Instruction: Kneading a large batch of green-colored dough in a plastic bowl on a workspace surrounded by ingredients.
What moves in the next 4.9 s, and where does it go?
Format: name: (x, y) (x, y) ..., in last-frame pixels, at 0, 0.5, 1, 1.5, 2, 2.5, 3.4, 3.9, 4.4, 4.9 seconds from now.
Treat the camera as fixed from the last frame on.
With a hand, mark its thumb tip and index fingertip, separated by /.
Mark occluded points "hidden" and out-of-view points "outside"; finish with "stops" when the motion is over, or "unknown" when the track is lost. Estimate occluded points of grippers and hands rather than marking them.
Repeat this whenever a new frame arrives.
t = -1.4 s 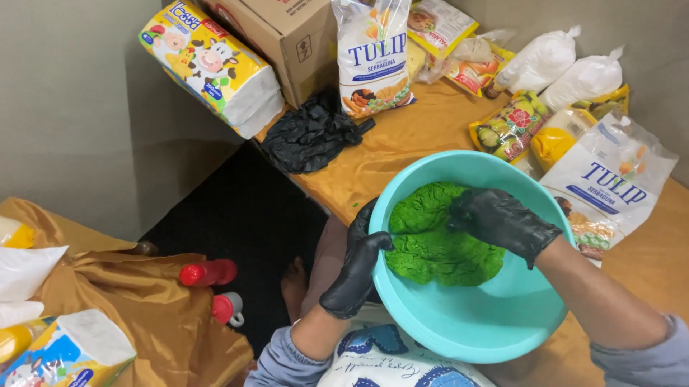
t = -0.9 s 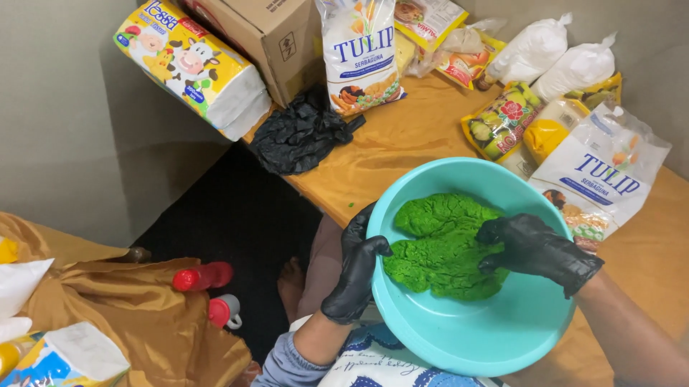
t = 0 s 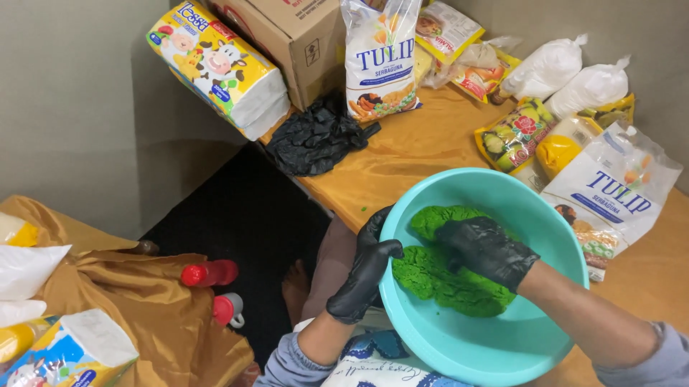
green dough: (448, 267) (453, 263) (457, 254) (459, 258) (461, 265) (461, 267) (457, 257) (451, 262) (452, 247) (450, 249)
left hand: (407, 249)/(404, 208) (404, 246)/(396, 202) (425, 291)/(431, 275) (457, 242)/(456, 225) (465, 233)/(458, 212) (451, 254)/(450, 228) (404, 232)/(408, 197) (401, 237)/(408, 198) (402, 228)/(410, 194) (409, 230)/(416, 193)
right hand: (431, 245)/(431, 256) (473, 250)/(470, 236) (472, 269)/(463, 271) (455, 262)/(453, 244) (486, 230)/(476, 210) (486, 230)/(482, 211) (493, 271)/(494, 304) (462, 328)/(464, 323) (398, 289)/(412, 283) (402, 264)/(393, 227)

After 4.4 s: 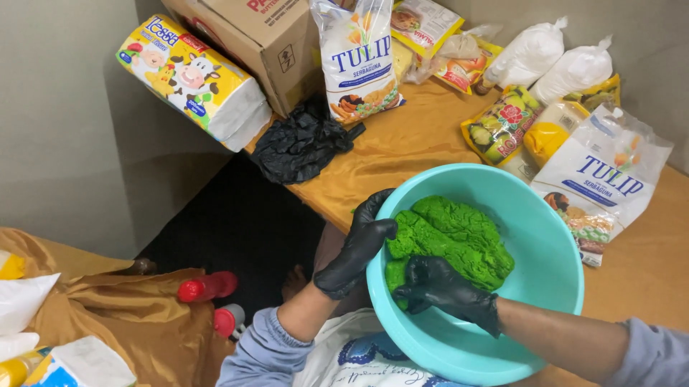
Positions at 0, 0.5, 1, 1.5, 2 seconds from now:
left hand: (395, 230)/(400, 194) (401, 232)/(406, 193) (397, 234)/(403, 192) (405, 239)/(405, 191) (406, 238)/(406, 193)
right hand: (396, 293)/(409, 285) (397, 267)/(385, 230) (396, 257)/(397, 212) (416, 231)/(422, 190) (440, 228)/(443, 194)

